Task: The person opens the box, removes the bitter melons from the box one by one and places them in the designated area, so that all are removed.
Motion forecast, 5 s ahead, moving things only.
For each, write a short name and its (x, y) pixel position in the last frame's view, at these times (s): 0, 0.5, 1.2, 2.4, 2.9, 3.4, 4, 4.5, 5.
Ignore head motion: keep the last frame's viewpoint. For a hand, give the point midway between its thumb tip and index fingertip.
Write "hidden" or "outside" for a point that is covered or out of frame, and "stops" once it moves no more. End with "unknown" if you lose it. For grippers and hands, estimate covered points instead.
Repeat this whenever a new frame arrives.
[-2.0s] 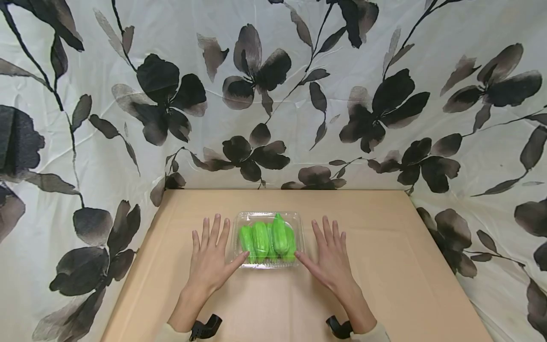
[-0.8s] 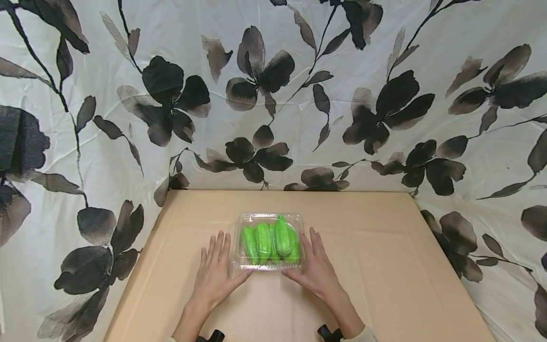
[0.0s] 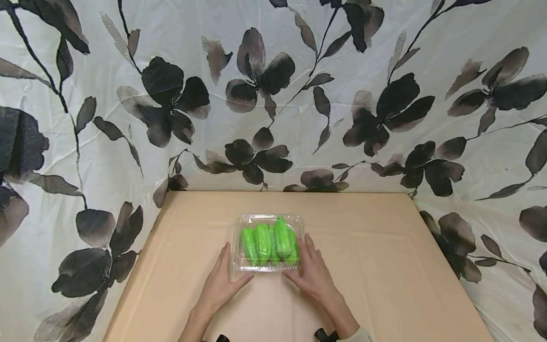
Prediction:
right hand: (289, 256) (289, 255) (289, 256) (293, 256) (297, 256) (300, 253) (305, 241) (305, 225) (302, 215)

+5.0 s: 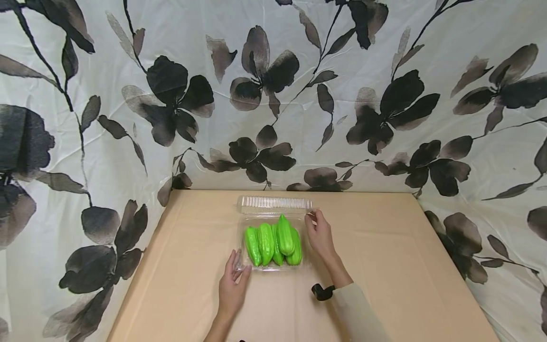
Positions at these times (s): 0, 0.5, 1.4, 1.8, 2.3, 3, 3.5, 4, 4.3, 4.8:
right hand: (306, 214) (304, 208) (296, 217) (297, 219) (297, 220) (299, 224) (297, 226) (292, 229) (289, 234) (284, 240)

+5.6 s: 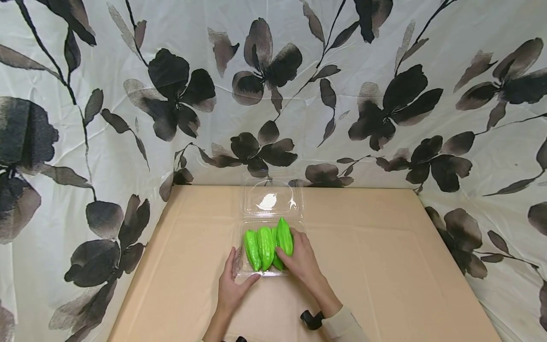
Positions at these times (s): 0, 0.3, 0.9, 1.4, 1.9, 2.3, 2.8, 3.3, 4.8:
green bitter melon: (285, 237) (286, 237) (288, 236) (295, 231) (306, 229) (312, 229) (320, 230) (321, 234) (318, 237)
right hand: (282, 240) (284, 241) (287, 240) (294, 236) (305, 235) (312, 234) (320, 234) (321, 239) (319, 242)

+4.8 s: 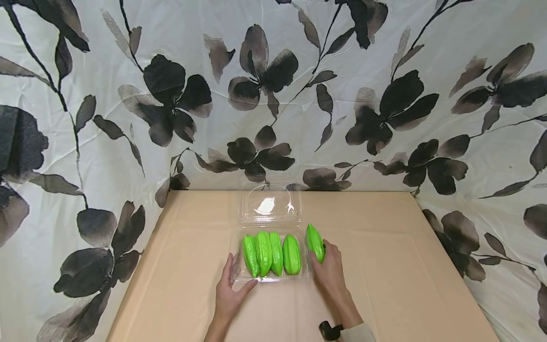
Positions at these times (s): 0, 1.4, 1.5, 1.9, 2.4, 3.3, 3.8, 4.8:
right hand: (317, 248) (306, 239) (304, 238) (293, 240) (277, 246) (263, 254) (262, 256) (269, 253)

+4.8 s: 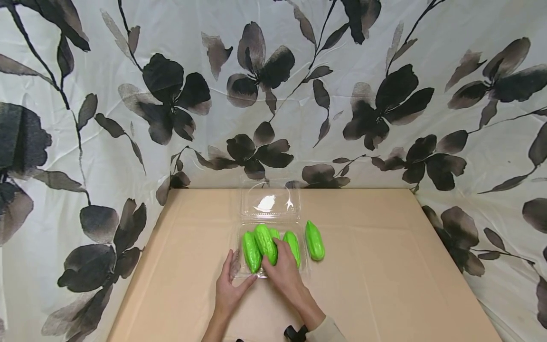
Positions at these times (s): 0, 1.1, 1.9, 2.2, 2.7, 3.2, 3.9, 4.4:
green bitter melon: (266, 243) (291, 234) (312, 230) (319, 230) (327, 231) (330, 233) (329, 236) (328, 237)
right hand: (268, 249) (293, 241) (314, 238) (322, 237) (330, 238) (334, 240) (334, 243) (333, 245)

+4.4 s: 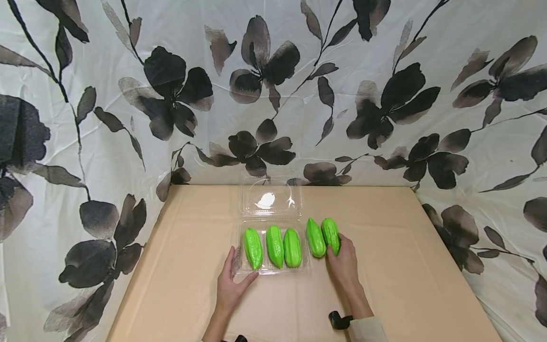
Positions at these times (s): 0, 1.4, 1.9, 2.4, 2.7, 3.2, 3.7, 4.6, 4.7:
right hand: (334, 242) (335, 238) (328, 236) (317, 237) (310, 238) (300, 240) (293, 242) (288, 249) (287, 250)

